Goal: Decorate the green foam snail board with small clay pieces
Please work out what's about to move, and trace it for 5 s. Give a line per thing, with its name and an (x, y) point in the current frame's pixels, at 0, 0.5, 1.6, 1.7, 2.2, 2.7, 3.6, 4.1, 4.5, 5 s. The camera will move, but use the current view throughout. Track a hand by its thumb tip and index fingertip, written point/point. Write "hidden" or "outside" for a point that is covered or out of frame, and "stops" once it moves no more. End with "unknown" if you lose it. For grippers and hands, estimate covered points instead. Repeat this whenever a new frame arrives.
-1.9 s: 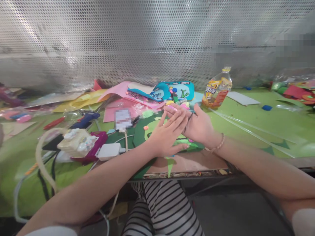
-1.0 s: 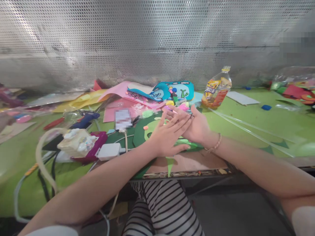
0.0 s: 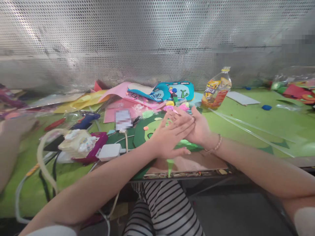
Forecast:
thin dark green clay strand: (193, 119) (194, 119) (194, 118) (191, 117) (193, 117) (195, 119) (188, 115) stops

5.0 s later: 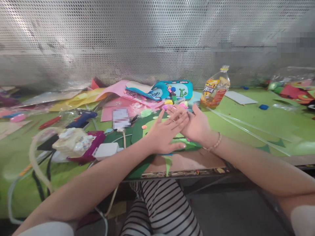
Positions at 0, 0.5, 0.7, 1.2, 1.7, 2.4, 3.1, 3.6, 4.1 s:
thin dark green clay strand: (190, 113) (193, 118) (193, 118) (187, 120) (186, 122) (181, 132) (174, 122) (182, 129) (183, 138)
left hand: (188, 150)/(190, 121) (188, 150)/(191, 120) (189, 151)/(191, 120) (185, 135)/(189, 116) (183, 131)/(185, 115) (177, 124)/(179, 124) (170, 121)/(171, 121) (174, 129)/(176, 126) (179, 144)/(180, 145)
right hand: (192, 104)/(173, 104) (191, 105)/(173, 104) (192, 105)/(173, 104) (191, 106)/(171, 105) (187, 107)/(170, 108) (176, 114)/(169, 122) (174, 125)/(174, 125) (179, 124)/(179, 126) (190, 136)/(188, 140)

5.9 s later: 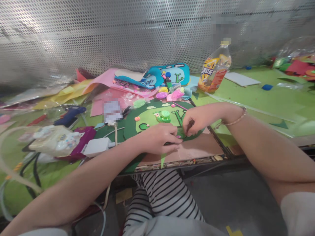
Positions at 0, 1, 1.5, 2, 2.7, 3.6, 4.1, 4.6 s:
thin dark green clay strand: (185, 134) (189, 133) (190, 132) (192, 132) (192, 129) (190, 128) stops
left hand: (180, 148)/(181, 145) (181, 151)/(185, 141) (183, 154)/(187, 139) (185, 156)/(187, 140) (187, 156)/(189, 138) stops
right hand: (191, 135)/(188, 138) (196, 134)/(192, 135) (197, 134)/(193, 136) (200, 131)/(196, 134) (199, 131)/(196, 132) (198, 128)/(192, 131) stops

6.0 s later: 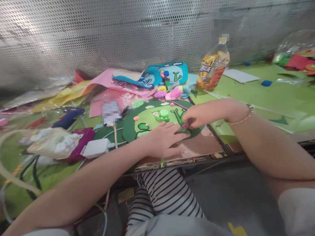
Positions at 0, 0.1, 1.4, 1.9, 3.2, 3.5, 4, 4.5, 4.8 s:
left hand: (186, 153)/(189, 137) (187, 153)/(189, 137) (186, 153)/(189, 136) (187, 151)/(190, 133) (188, 148)/(185, 127) (189, 149)/(189, 129) (190, 150)/(190, 131) stops
right hand: (193, 126)/(189, 130) (194, 126)/(189, 130) (190, 125)/(192, 127) (183, 119)/(191, 123) (182, 115)/(191, 116) (184, 114)/(186, 117) (187, 113)/(184, 117) stops

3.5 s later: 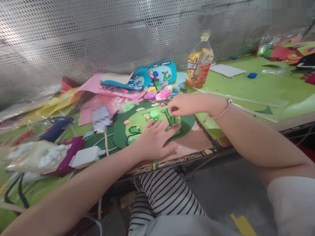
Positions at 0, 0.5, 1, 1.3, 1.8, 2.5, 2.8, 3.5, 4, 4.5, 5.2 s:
left hand: (180, 149)/(180, 128) (180, 149)/(181, 130) (180, 149)/(184, 131) (180, 149)/(183, 131) (177, 147)/(178, 135) (127, 105)/(143, 114) (178, 155)/(166, 155) (175, 149)/(164, 152) (175, 149)/(164, 151) (174, 150)/(163, 152) (175, 147)/(174, 126)
right hand: (173, 113)/(176, 116) (176, 113)/(174, 117) (178, 114)/(175, 117) (176, 114)/(175, 116) (171, 112)/(168, 116) (160, 108)/(163, 108) (163, 110)/(164, 107) (162, 111)/(165, 106) (162, 108)/(163, 105) (169, 98)/(166, 95) (166, 100)/(164, 97)

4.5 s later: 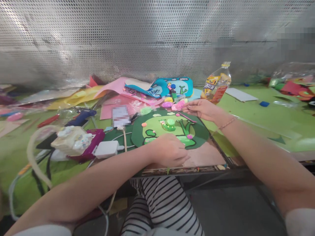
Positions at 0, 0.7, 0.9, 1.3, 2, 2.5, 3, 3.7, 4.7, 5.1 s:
left hand: (189, 158)/(176, 158) (189, 156)/(188, 136) (189, 155)/(188, 136) (190, 163)/(189, 140) (202, 164)/(197, 142) (200, 165)/(199, 144) (200, 166)/(199, 146) stops
right hand: (186, 109)/(184, 106) (184, 111)/(182, 108) (183, 112)/(183, 109) (181, 116)/(181, 114) (177, 118)/(179, 116) (175, 115)/(178, 114) (169, 113)/(168, 113) (171, 115)/(168, 115) (173, 114)/(167, 114) (173, 114)/(168, 115)

